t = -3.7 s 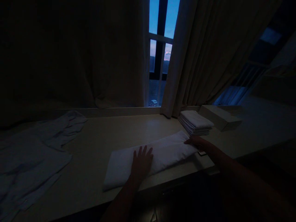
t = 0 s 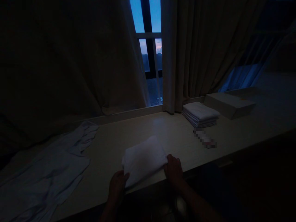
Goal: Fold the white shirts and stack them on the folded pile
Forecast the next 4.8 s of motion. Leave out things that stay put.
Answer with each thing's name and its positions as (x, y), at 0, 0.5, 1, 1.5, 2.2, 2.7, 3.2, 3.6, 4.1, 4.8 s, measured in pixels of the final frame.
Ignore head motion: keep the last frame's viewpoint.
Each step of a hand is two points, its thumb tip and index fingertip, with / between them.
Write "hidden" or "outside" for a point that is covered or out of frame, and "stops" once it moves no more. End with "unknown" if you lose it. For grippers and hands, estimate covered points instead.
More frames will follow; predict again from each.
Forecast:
right hand: (168, 165)/(167, 160) (168, 164)/(166, 157) (168, 165)/(166, 155) (168, 164)/(164, 151) (173, 166)/(166, 153) (153, 172)/(151, 157) (154, 168)/(151, 157) (155, 173)/(154, 161) (152, 149)/(156, 141) (152, 149)/(157, 140)

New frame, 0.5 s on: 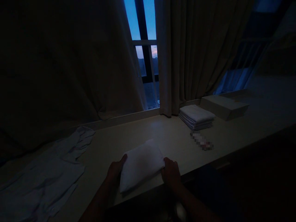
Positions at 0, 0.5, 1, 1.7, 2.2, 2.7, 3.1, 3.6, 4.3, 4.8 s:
right hand: (165, 168)/(164, 161) (165, 169)/(163, 158) (165, 168)/(161, 154) (171, 169)/(163, 157) (150, 177)/(148, 162) (151, 173)/(149, 162) (153, 178)/(151, 166) (150, 153)/(153, 144) stops

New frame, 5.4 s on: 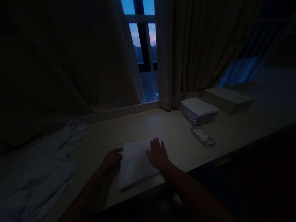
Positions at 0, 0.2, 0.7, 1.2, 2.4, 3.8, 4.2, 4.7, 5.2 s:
folded white shirt: (141, 163) (142, 162) (141, 163) (140, 164) (143, 164) (146, 162) (148, 161) stops
left hand: (124, 156)/(125, 152) (125, 156)/(125, 154) (124, 146)/(124, 157) (123, 152)/(123, 158) (142, 165)/(136, 154) (145, 159)/(136, 151) (144, 159)/(136, 151) (144, 159)/(137, 151) (146, 158)/(139, 151)
right hand: (147, 151)/(152, 141) (147, 151)/(152, 141) (147, 151)/(152, 141) (145, 154)/(149, 142) (146, 166)/(150, 152) (159, 148)/(159, 142) (169, 169)/(168, 156) (172, 169)/(168, 157) (175, 170)/(168, 164)

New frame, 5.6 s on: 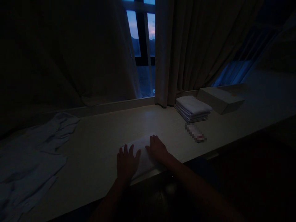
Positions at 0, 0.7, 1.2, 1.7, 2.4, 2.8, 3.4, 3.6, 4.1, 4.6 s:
folded white shirt: (141, 157) (141, 153) (141, 151) (141, 151) (141, 152) (141, 152) (143, 151) (144, 150) (144, 149) (143, 151)
right hand: (147, 148)/(152, 138) (144, 150)/(150, 138) (143, 147)/(150, 136) (144, 147)/(150, 137) (143, 143)/(151, 133) (145, 148)/(147, 136) (161, 159)/(161, 144) (166, 158)/(163, 148) (164, 156)/(164, 149) (165, 152)/(163, 146)

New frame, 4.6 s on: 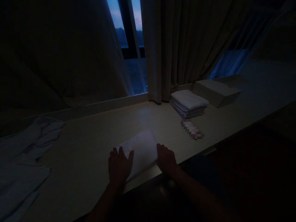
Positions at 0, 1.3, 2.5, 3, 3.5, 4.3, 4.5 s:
left hand: (133, 153)/(120, 148) (132, 152)/(121, 147) (135, 151)/(133, 142) (134, 151)/(128, 143) stops
right hand: (160, 153)/(158, 147) (140, 164)/(144, 145) (147, 150)/(153, 144) (142, 158)/(146, 141) (154, 155)/(154, 139) (164, 163)/(158, 144) (160, 153)/(160, 140)

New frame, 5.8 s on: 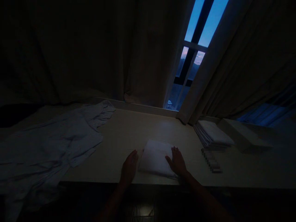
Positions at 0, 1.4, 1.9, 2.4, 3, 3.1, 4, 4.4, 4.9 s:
folded white shirt: (158, 158) (161, 157) (161, 156) (161, 156) (158, 159) (159, 158) (159, 170) (160, 167) (163, 168)
left hand: (138, 155)/(137, 151) (144, 169)/(143, 157) unknown
right hand: (167, 157)/(172, 148) (177, 162)/(181, 155) unknown

